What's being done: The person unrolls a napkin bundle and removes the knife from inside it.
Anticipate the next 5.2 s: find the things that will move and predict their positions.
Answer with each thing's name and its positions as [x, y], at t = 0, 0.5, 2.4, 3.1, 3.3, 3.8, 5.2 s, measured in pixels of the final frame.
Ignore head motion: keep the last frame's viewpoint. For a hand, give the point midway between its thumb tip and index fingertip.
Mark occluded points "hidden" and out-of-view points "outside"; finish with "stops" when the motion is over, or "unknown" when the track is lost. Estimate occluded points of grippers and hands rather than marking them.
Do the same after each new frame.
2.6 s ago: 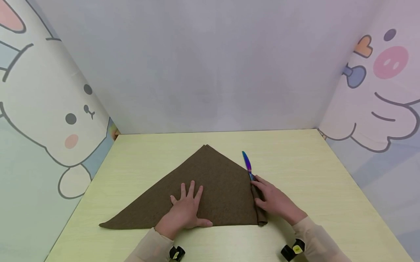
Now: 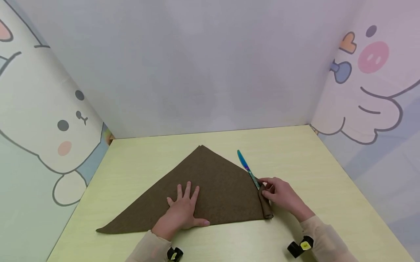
right hand: [262, 189] [260, 196] [268, 196] [271, 198] [271, 200] [275, 202] [298, 206]

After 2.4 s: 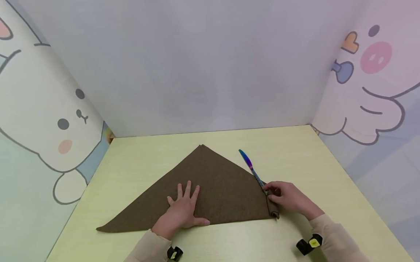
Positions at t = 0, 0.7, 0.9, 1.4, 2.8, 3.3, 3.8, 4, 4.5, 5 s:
right hand: [268, 196] [271, 198] [271, 200] [275, 202] [298, 207] [305, 207] [307, 210] [304, 201] [275, 191] [265, 186]

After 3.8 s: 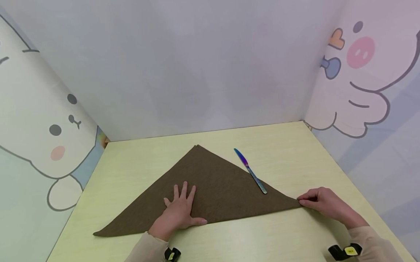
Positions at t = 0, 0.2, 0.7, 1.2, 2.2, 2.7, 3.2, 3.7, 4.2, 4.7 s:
iridescent table knife: [249, 169] [249, 169] [249, 169] [249, 169] [248, 168] [247, 167] [248, 167] [251, 163] [264, 155] [269, 156]
right hand: [301, 204] [298, 196] [270, 187] [260, 183] [258, 182] [259, 182] [261, 181] [263, 178] [273, 169] [276, 168]

